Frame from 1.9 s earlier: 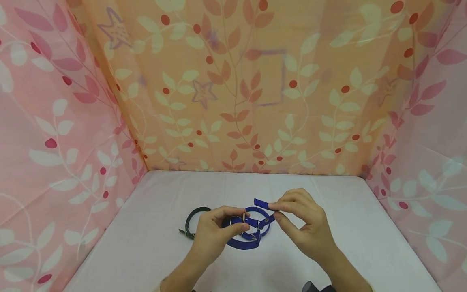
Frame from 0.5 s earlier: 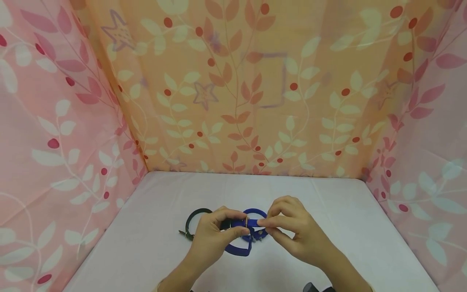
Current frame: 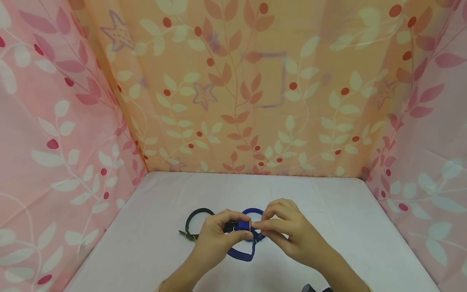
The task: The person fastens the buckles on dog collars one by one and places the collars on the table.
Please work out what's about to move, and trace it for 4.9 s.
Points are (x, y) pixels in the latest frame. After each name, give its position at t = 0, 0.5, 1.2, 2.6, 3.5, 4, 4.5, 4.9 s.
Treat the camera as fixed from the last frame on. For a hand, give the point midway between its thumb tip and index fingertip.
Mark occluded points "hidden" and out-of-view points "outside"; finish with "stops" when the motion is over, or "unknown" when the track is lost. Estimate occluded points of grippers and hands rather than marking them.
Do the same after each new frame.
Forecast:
blue dog collar: (243, 238) (245, 230) (249, 228) (254, 227) (254, 222) (254, 219) (253, 223) (252, 222)
left hand: (250, 229) (246, 221) (245, 222) (234, 211) (230, 207) (244, 217) (248, 220) (247, 219)
right hand: (258, 230) (257, 224) (256, 224) (259, 222) (262, 219) (264, 216) (261, 220) (260, 218)

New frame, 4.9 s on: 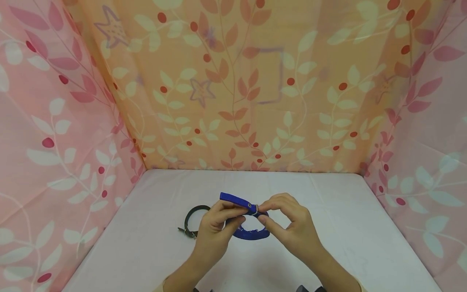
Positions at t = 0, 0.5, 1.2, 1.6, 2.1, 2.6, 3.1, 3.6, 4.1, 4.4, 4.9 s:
blue dog collar: (250, 219) (250, 225) (252, 234) (247, 232) (245, 232) (245, 232) (243, 230) (237, 218) (243, 215) (246, 214) (249, 211)
left hand: (245, 217) (252, 223) (252, 224) (249, 223) (249, 222) (251, 227) (245, 223) (228, 210) (230, 210) (226, 206) (222, 206)
right hand: (258, 215) (257, 216) (255, 221) (260, 218) (261, 223) (261, 232) (258, 225) (257, 225) (264, 222) (267, 221) (269, 215)

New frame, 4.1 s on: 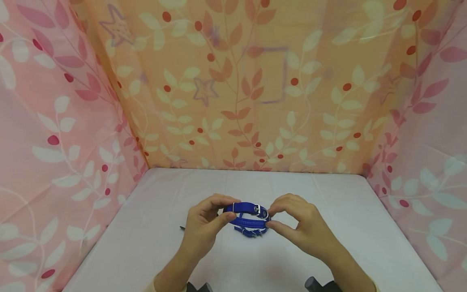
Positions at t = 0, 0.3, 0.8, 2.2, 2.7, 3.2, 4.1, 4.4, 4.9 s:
blue dog collar: (246, 215) (249, 214) (252, 210) (257, 206) (259, 205) (273, 206) (297, 212) (299, 214) (301, 214)
left hand: (233, 209) (230, 206) (226, 205) (237, 203) (238, 203) (252, 207) (280, 213) (284, 215) (288, 215)
right hand: (267, 222) (270, 221) (272, 215) (275, 216) (277, 207) (292, 208) (312, 215) (314, 217) (315, 218)

